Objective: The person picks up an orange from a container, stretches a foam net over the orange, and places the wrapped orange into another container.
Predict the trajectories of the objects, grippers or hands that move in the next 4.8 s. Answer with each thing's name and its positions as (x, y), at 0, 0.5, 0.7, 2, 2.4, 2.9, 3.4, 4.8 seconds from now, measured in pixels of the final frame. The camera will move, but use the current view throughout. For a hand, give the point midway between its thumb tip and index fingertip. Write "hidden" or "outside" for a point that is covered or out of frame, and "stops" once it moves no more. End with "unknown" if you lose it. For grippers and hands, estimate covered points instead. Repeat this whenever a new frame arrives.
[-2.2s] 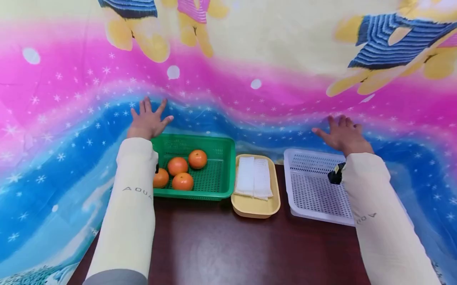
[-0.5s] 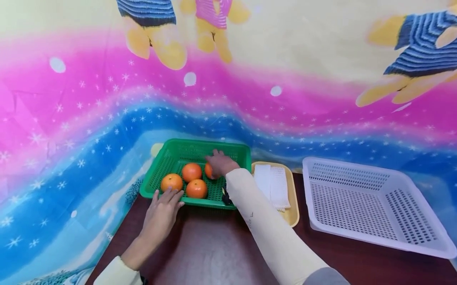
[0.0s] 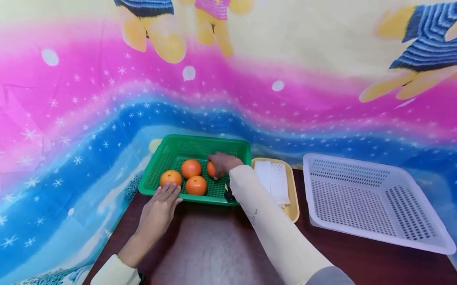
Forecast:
orange: (214, 169) (212, 165) (212, 158) (259, 160) (275, 182) (281, 215) (272, 239) (268, 246)
right hand: (212, 170) (211, 164) (210, 159) (257, 158) (273, 180) (279, 215) (270, 240) (269, 243)

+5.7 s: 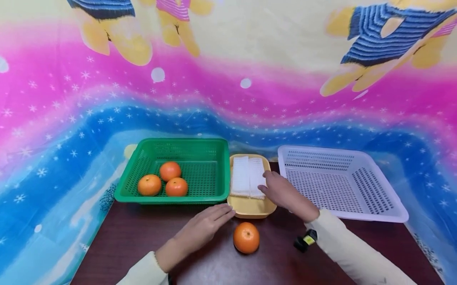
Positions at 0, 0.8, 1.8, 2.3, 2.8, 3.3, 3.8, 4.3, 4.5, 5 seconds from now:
white foam net: (257, 176) (255, 175) (255, 173) (260, 161) (266, 164) (269, 175) (267, 178) (266, 177) (264, 176) (258, 183)
left hand: (229, 217) (240, 212) (239, 212) (239, 212) (240, 211) (246, 213) (245, 193) (244, 186) stops
right hand: (264, 183) (258, 174) (258, 176) (264, 164) (266, 165) (265, 177) (259, 182) (256, 183) (255, 183) (259, 186)

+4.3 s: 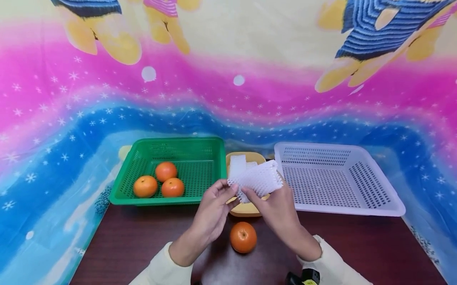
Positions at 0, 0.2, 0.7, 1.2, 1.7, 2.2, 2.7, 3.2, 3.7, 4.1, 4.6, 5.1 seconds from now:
white foam net: (256, 180) (253, 181) (247, 189) (242, 196) (246, 191) (246, 185) (248, 202) (241, 234) (242, 235) (246, 236) stops
left hand: (240, 185) (238, 183) (240, 184) (240, 189) (232, 182) (226, 180) (229, 188) (229, 219) (230, 222) (231, 224) (229, 222) (230, 227)
right hand: (252, 182) (250, 183) (255, 185) (251, 188) (254, 196) (270, 176) (271, 189) (260, 219) (255, 223) (257, 223) (259, 223) (263, 224)

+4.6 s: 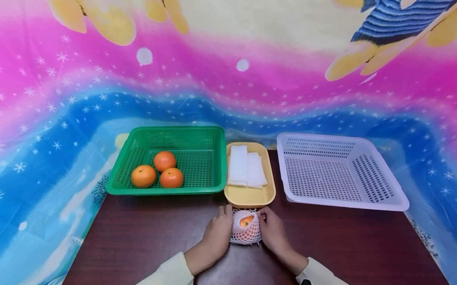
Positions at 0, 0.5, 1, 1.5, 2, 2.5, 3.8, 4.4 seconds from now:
orange: (246, 227) (246, 228) (244, 225) (241, 226) (243, 227) (246, 223) (248, 198) (250, 196)
white foam net: (246, 227) (246, 228) (244, 226) (242, 228) (242, 228) (245, 225) (248, 202) (250, 199)
left hand: (229, 214) (231, 219) (230, 220) (230, 225) (234, 221) (240, 221) (246, 196) (249, 192)
right hand: (260, 216) (264, 218) (260, 223) (255, 229) (255, 226) (255, 223) (254, 198) (256, 196)

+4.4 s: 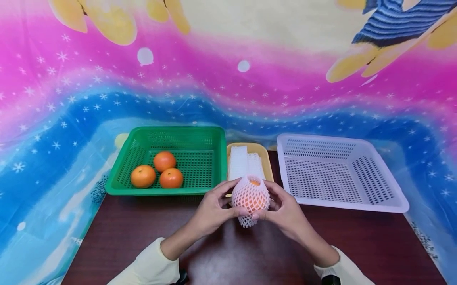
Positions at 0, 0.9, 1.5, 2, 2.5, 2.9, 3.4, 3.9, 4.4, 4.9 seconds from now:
orange: (251, 197) (254, 193) (304, 153) (316, 154) (308, 158) (307, 160) (306, 161) (306, 160) (308, 165) (308, 165)
white foam net: (251, 200) (253, 196) (302, 152) (314, 154) (306, 158) (304, 160) (303, 161) (303, 160) (308, 166) (308, 166)
left hand: (249, 193) (251, 189) (278, 198) (303, 199) (300, 200) (301, 200) (301, 200) (304, 199) (256, 193) (148, 187)
right hand: (256, 197) (259, 191) (304, 152) (317, 153) (309, 158) (308, 160) (307, 161) (307, 160) (296, 152) (222, 152)

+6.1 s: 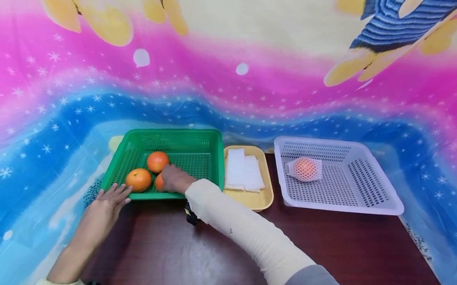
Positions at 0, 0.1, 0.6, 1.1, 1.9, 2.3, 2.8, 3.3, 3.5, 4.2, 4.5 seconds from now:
orange: (164, 182) (165, 181) (176, 170) (207, 161) (249, 198) (251, 224) (251, 237) (252, 241) stops
right hand: (165, 184) (166, 184) (174, 172) (206, 161) (248, 199) (251, 225) (252, 237) (252, 241) (252, 240) (255, 224) (246, 188)

